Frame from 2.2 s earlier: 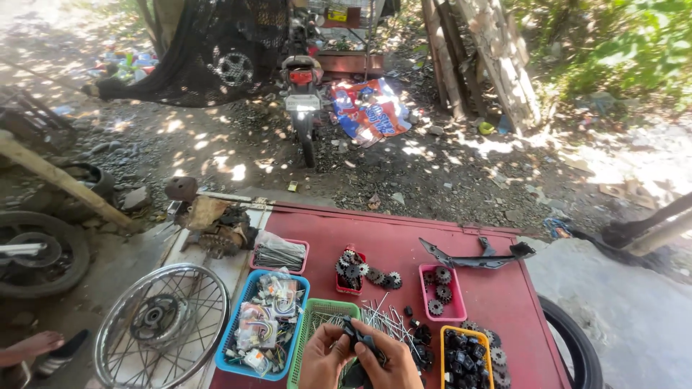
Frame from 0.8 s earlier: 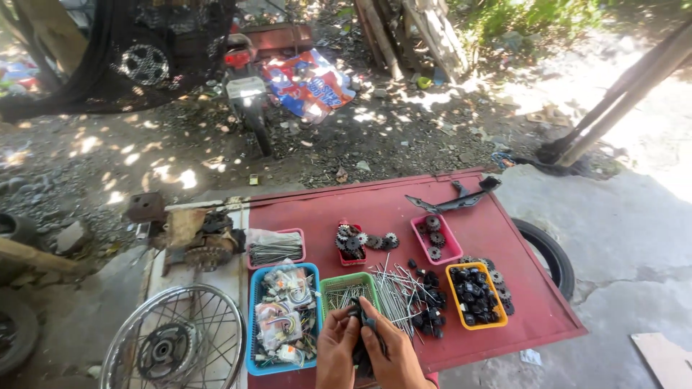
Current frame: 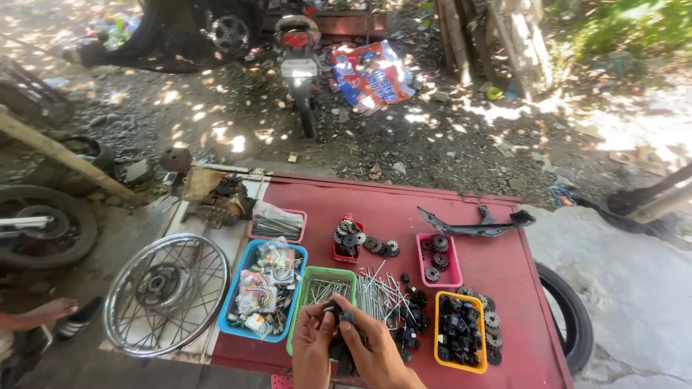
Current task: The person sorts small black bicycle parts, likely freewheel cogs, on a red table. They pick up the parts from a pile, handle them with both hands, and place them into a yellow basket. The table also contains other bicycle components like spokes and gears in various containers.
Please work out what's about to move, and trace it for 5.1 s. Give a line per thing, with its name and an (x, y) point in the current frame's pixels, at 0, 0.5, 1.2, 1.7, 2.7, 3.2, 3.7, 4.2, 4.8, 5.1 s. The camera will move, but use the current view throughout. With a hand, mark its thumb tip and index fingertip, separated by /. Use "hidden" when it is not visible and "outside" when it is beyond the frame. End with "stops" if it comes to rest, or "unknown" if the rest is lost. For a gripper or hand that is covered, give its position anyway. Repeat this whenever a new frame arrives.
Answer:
dark blue-grey rag: (344, 337) (325, 320) (304, 326) (347, 330) (296, 335) (320, 339) (363, 337) (342, 333) (303, 341) (305, 336)
small black plastic relay: (331, 310) (319, 305) (308, 310) (338, 322) (297, 313) (320, 317) (350, 316) (333, 308) (298, 319) (299, 310)
left hand: (330, 317)/(333, 307) (315, 312)/(320, 302) (304, 320)/(310, 311) (337, 330)/(336, 319) (301, 325)/(301, 312) (321, 332)/(321, 316) (356, 327)/(351, 315) (338, 321)/(334, 307) (303, 336)/(298, 322) (305, 324)/(302, 306)
right hand: (345, 328)/(335, 299) (319, 313)/(315, 298) (299, 324)/(301, 304) (339, 344)/(332, 310) (299, 347)/(294, 307) (321, 354)/(320, 309) (368, 344)/(353, 306) (348, 343)/(334, 298) (305, 352)/(304, 304) (305, 348)/(308, 293)

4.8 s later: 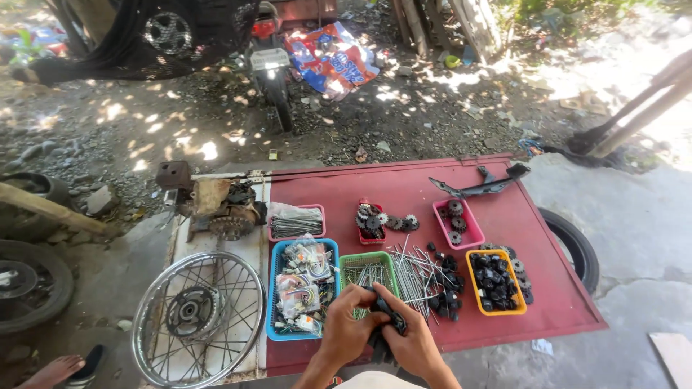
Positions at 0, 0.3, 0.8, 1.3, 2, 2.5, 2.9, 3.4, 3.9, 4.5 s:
dark blue-grey rag: (385, 322) (388, 316) (451, 300) (439, 299) (399, 319) (422, 303) (451, 309) (410, 323) (403, 293) (450, 306)
small black plastic relay: (375, 303) (376, 294) (436, 287) (420, 287) (388, 303) (407, 285) (429, 296) (381, 291) (374, 275) (425, 291)
left hand: (384, 318)/(376, 305) (385, 305)/(378, 290) (447, 301)/(441, 284) (432, 299)/(423, 286) (396, 315)/(390, 303) (414, 296)/(408, 281) (437, 305)/(430, 292) (388, 300)/(375, 285) (361, 280)/(364, 269) (436, 299)/(427, 274)
right hand: (389, 332)/(375, 288) (391, 327)/(378, 276) (458, 309)/(430, 267) (447, 309)/(419, 266) (403, 328)/(390, 288) (429, 314)/(407, 271) (462, 318)/(427, 282) (422, 333)/(391, 291) (434, 286)/(401, 260) (441, 303)/(434, 282)

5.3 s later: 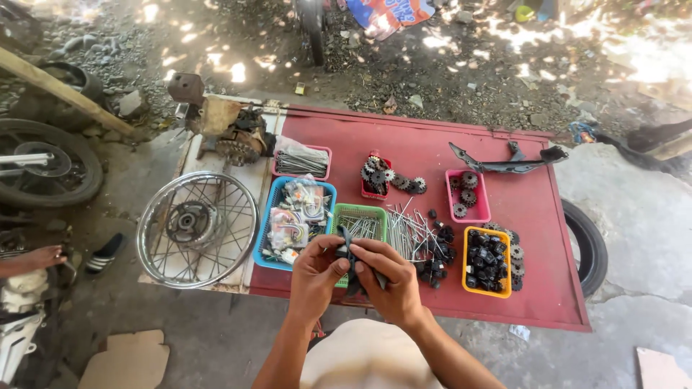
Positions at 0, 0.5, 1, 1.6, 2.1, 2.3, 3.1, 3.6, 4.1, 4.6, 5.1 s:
dark blue-grey rag: (359, 267) (322, 263) (370, 259) (395, 268) (336, 269) (341, 271) (468, 284) (453, 270) (431, 231) (457, 215) (429, 247)
small black plastic relay: (343, 253) (311, 239) (352, 242) (359, 250) (315, 248) (314, 246) (459, 271) hidden hidden hidden hidden
small black plastic relay: (432, 214) (432, 214) (432, 214) (432, 214) (432, 214) (432, 214) (432, 214) (432, 214) (422, 197) (443, 190) (425, 220)
left hand: (349, 264)/(342, 244) (306, 247)/(309, 230) (350, 251)/(355, 233) (358, 260)/(359, 241) (309, 245)/(320, 238) (305, 247)/(317, 237) (459, 269)/(459, 267) (428, 254)/(426, 252) (412, 213)/(415, 200) (425, 205)/(431, 201) (418, 239)/(426, 234)
right hand: (358, 266)/(350, 250) (323, 257)/(321, 242) (368, 252)/(370, 241) (391, 265)/(385, 253) (333, 265)/(333, 253) (336, 270)/(340, 248) (464, 277)/(471, 272) (450, 263)/(455, 260) (437, 225)/(435, 225) (468, 209)/(462, 205) (433, 242)/(434, 233)

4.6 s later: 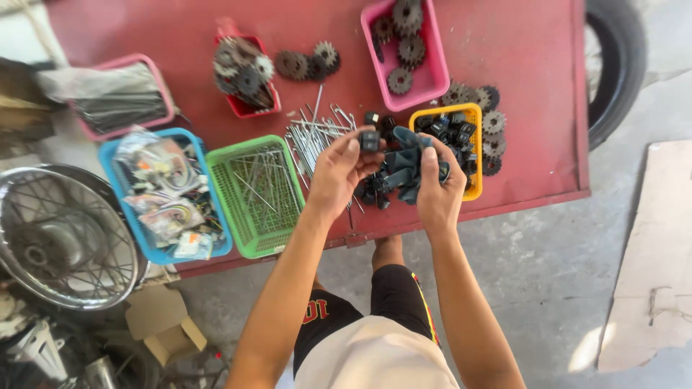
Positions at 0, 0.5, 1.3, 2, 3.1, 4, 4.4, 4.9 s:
dark blue-grey rag: (411, 164) (317, 368) outside outside outside outside outside outside
small black plastic relay: (369, 142) outside outside outside outside outside outside outside
left hand: (356, 143)/(368, 127) (298, 342)/(319, 312) (297, 369)/(307, 340) (196, 362)/(220, 340) (261, 380)/(293, 366) outside outside outside
right hand: (431, 152)/(421, 137) (324, 360)/(322, 343) outside/(281, 374) outside outside outside outside outside

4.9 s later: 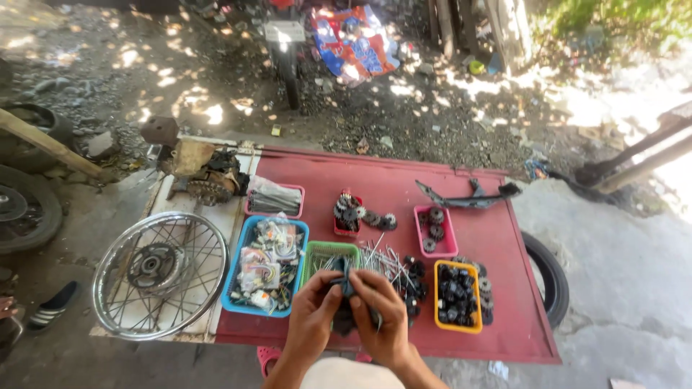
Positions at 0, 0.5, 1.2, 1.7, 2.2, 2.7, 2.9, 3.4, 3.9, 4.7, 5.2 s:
dark blue-grey rag: (348, 298) (327, 287) (287, 287) (340, 290) (349, 313) (304, 298) (301, 302) (305, 308) (360, 312) (287, 307) (294, 314)
small black plastic relay: (337, 284) (314, 272) (290, 272) (328, 270) (329, 295) (296, 274) (295, 278) (299, 276) (343, 292) (279, 280) (285, 287)
left hand: (340, 290)/(345, 280) (312, 280)/(312, 269) (287, 284)/(295, 270) (328, 282)/(333, 267) (330, 311)/(334, 295) (293, 281)/(301, 268) (290, 287)/(301, 277) (295, 286)/(303, 274) (349, 303)/(349, 290) (279, 291)/(285, 278) (282, 302)/(292, 286)
right hand: (353, 302)/(346, 279) (331, 289)/(329, 276) (290, 280)/(292, 267) (337, 284)/(336, 274) (346, 306)/(345, 301) (303, 289)/(304, 287) (301, 291)/(303, 290) (304, 301)/(307, 295) (357, 302)/(353, 293) (286, 298)/(288, 291) (293, 304)/(297, 299)

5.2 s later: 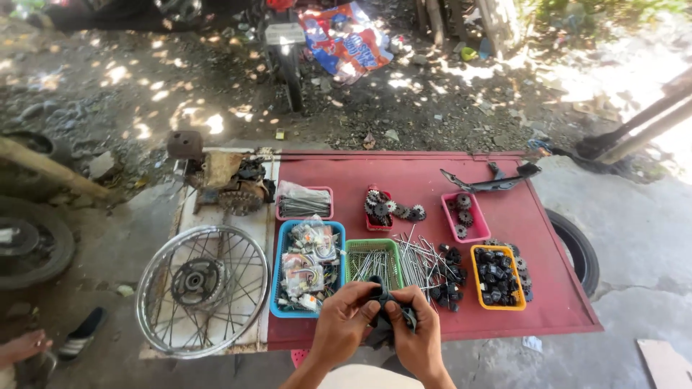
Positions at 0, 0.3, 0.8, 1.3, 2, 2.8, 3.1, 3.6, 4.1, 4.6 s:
dark blue-grey rag: (389, 318) (419, 306) (463, 310) (396, 310) (396, 310) (455, 305) (413, 304) (390, 317) (442, 277) (450, 290)
small black plastic relay: (375, 293) (397, 285) (433, 296) (374, 284) (376, 282) (429, 294) (391, 293) (363, 277) (416, 259) (418, 265)
left hand: (376, 307)/(381, 291) (399, 301)/(400, 281) (442, 309)/(437, 292) (379, 297)/(376, 279) (375, 290)/(378, 278) (435, 308)/(429, 285) (396, 306)/(387, 290) (361, 286)/(358, 270) (419, 271)/(413, 260) (421, 275)/(414, 266)
right hand: (386, 307)/(388, 302) (415, 299)/(413, 294) (456, 308)/(451, 295) (391, 302)/(391, 295) (391, 300)/(390, 294) (449, 294)/(444, 291) (410, 295)/(404, 286) (394, 307)/(388, 292) (442, 282)/(436, 251) (448, 288)/(437, 262)

